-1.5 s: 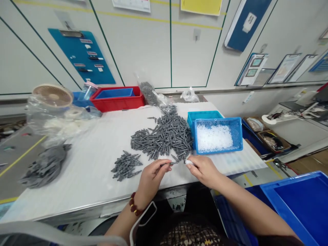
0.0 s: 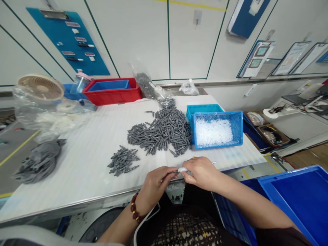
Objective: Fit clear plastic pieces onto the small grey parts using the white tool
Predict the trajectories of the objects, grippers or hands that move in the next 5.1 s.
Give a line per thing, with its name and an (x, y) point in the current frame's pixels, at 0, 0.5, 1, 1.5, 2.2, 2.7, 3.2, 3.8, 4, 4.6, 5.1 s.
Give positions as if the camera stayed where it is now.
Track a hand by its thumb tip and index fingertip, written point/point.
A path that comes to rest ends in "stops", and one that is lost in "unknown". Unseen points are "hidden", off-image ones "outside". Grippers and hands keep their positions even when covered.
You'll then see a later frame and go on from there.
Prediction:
white pen-shaped tool: (182, 170) (183, 172) (187, 166) (189, 160) (188, 163) (188, 166) (185, 173) (184, 172) (185, 173) (189, 167) (187, 163)
small grey plastic part: hidden hidden hidden hidden (174, 163) (177, 167) (176, 177) (176, 174) (175, 174) (162, 166) hidden
left hand: (173, 173)/(178, 170) (173, 174)/(178, 172) (169, 172)/(168, 173) (173, 153)/(173, 155) (175, 163)/(175, 163) (172, 168)/(172, 168) (181, 178)/(179, 177) (177, 175)/(180, 174) (178, 176)/(181, 175) (161, 168)/(164, 163) (156, 152)/(155, 151)
right hand: (182, 173)/(187, 172) (181, 174)/(188, 173) (183, 168)/(191, 169) (189, 161)/(191, 165) (188, 165)/(190, 168) (187, 167)/(191, 169) (183, 176)/(188, 174) (185, 175)/(188, 175) (185, 176)/(189, 175) (185, 168)/(191, 171) (186, 167)/(187, 166)

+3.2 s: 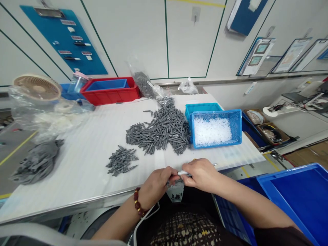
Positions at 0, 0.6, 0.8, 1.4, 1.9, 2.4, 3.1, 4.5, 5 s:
white pen-shaped tool: (183, 173) (182, 172) (183, 173) (188, 166) (186, 163) (184, 159) (184, 168) (181, 173) (181, 174)
small grey plastic part: (174, 177) (174, 174) (173, 174) (160, 165) hidden hidden hidden hidden hidden
small grey plastic part: hidden hidden hidden hidden hidden (158, 153) (172, 169) (171, 174) (170, 175)
left hand: (178, 177)/(177, 177) (175, 175)/(178, 174) (176, 175)/(179, 175) (159, 168)/(162, 163) (154, 151)/(154, 151) (158, 152)/(160, 153) (168, 170)/(170, 170) (169, 175)/(175, 174) (166, 177)/(173, 174)
right hand: (182, 176)/(187, 174) (183, 174)/(186, 174) (183, 175)/(187, 175) (184, 167)/(189, 170) (184, 167)/(185, 165) (185, 161)/(186, 165) (185, 170)/(186, 172) (182, 175)/(184, 176) (176, 176)/(184, 176)

